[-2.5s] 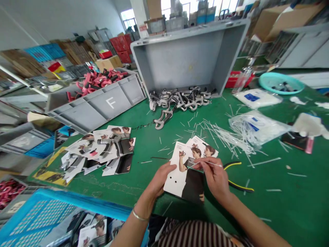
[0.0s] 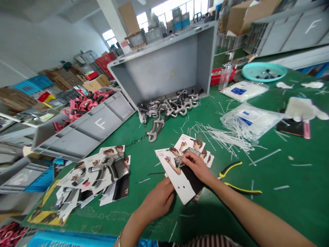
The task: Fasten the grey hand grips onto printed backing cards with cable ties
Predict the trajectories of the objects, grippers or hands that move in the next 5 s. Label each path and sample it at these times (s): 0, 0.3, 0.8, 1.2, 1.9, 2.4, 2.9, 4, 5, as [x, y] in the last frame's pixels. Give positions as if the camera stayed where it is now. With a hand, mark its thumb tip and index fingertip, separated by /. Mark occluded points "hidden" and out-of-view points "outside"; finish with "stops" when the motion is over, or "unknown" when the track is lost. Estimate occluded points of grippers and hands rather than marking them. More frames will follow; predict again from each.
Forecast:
printed backing card: [181, 173] [182, 169] [180, 173] [176, 175] [174, 176] [176, 174] [181, 177] [180, 186] [205, 213]
white cable tie: [180, 158] [182, 157] [180, 162] [177, 166] hidden hidden hidden hidden hidden
white cable tie: hidden hidden hidden hidden hidden [208, 131] [200, 162] [207, 161] [196, 166]
left hand: [174, 192]/[185, 182] [178, 187]/[186, 179] [178, 179]/[181, 177] [174, 179]/[173, 177] [173, 178]/[171, 172] [166, 184]/[166, 173] [185, 186]/[189, 184] [166, 178]/[165, 168] [170, 182]/[179, 177]
right hand: [183, 159]/[183, 161] [185, 157]/[184, 159] [182, 162]/[180, 163] [180, 172]/[175, 173] [204, 145]/[202, 147] [211, 136]/[210, 137] [196, 175]/[196, 173] [198, 167]/[197, 169] [188, 173]/[188, 175]

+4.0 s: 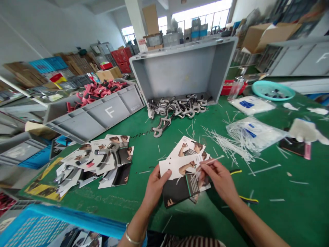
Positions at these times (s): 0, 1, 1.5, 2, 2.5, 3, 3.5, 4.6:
printed backing card: [183, 180] [206, 207] [209, 210] [193, 210] [195, 215] [197, 186] [191, 172] [185, 174]
white cable tie: [212, 161] [202, 163] [198, 166] [186, 172] [185, 179] [181, 153] [178, 149] [174, 155]
left hand: [171, 170]/[170, 162] [176, 173]/[184, 171] [179, 202]/[185, 205] [179, 189]/[183, 182] [182, 195]/[184, 189] [178, 171]/[180, 165] [178, 162]/[180, 158] [174, 153]/[173, 155]
right hand: [203, 165]/[201, 167] [194, 168]/[193, 170] [191, 173]/[192, 176] [185, 174]/[185, 177] [185, 180]/[185, 183] [181, 157]/[182, 159] [178, 150]/[179, 153] [175, 162]/[176, 161]

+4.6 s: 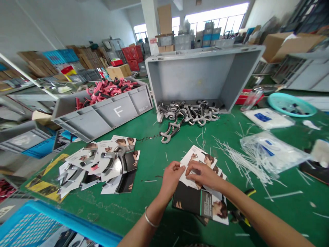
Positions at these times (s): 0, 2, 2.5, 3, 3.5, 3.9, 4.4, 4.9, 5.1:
printed backing card: [199, 194] [196, 181] stops
grey hand grip: [170, 132] [201, 214] [194, 164] [193, 178] stops
left hand: [186, 167]/[184, 167] [189, 225]/[192, 215] [186, 164]/[187, 158] [189, 168]/[193, 166] [193, 166]/[193, 167] [193, 173]/[194, 169] [192, 172]/[193, 170] [193, 174]/[194, 174] [193, 174]/[193, 175]
right hand: [187, 177]/[188, 175] [217, 242]/[211, 227] [204, 169]/[202, 167] [204, 189]/[201, 186] [200, 186]/[197, 188] [197, 172]/[198, 175] [197, 178]/[196, 181] [195, 177]/[196, 180] [195, 176]/[195, 178]

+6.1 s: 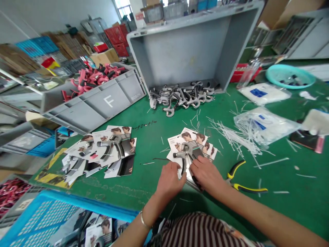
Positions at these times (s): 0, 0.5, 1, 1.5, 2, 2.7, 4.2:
grey hand grip: [186, 157] [185, 156] [187, 152] [191, 153] stops
left hand: [184, 174]/[180, 170] [179, 169]/[181, 170] [180, 162]/[184, 164] [182, 165]/[186, 166] [185, 166]/[188, 165] [188, 166]/[189, 166] [190, 168]/[190, 171]

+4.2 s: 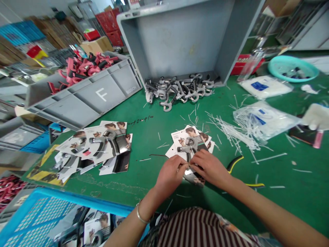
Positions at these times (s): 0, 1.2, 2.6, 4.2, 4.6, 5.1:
printed backing card: [189, 152] [190, 158] [192, 150] hidden [119, 136] [119, 136]
printed backing card: hidden hidden hidden [194, 151] [197, 147] [188, 147]
grey hand grip: [190, 150] [191, 153] [193, 150] hidden [119, 135] [119, 135]
yellow-handled cutting pliers: [237, 173] [241, 174] [209, 194] [226, 182] stops
white cable tie: hidden hidden hidden hidden [221, 125] [229, 109]
left hand: [187, 165]/[187, 168] [183, 157]/[184, 155] [186, 156]/[183, 155] unknown
right hand: [191, 165]/[192, 166] [240, 165]/[231, 172] [213, 192]/[208, 189] [229, 155]/[225, 151] [222, 125]/[222, 127] [229, 115]/[229, 119]

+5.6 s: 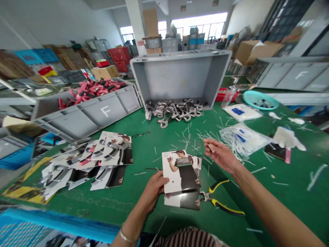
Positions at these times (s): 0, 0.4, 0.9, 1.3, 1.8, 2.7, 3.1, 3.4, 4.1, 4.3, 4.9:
printed backing card: [180, 172] [179, 164] [174, 170] [170, 168] [169, 165] [170, 162] [173, 169] [173, 169] [173, 171] stops
white cable tie: [208, 142] [207, 152] [193, 158] [187, 157] [187, 161] [182, 157] [180, 159] [180, 160] [179, 160] [178, 161] [175, 168]
left hand: [170, 178]/[170, 173] [172, 170]/[173, 162] [166, 177]/[168, 164] [162, 172]/[166, 160] [162, 169]/[165, 159] [161, 156]/[166, 157] [169, 168]/[169, 167] [164, 176]/[165, 170] [170, 175]/[172, 175] [169, 175]/[168, 177] [162, 165]/[164, 164]
right hand: [209, 145]/[205, 142] [212, 147]/[210, 146] [191, 158]/[189, 158] [186, 160]/[183, 160] [187, 164]/[184, 160] [178, 158]/[177, 159] [178, 161]/[175, 161] [177, 161]/[176, 162] [177, 162]/[175, 163] [177, 163]/[175, 164] [174, 170]/[172, 171]

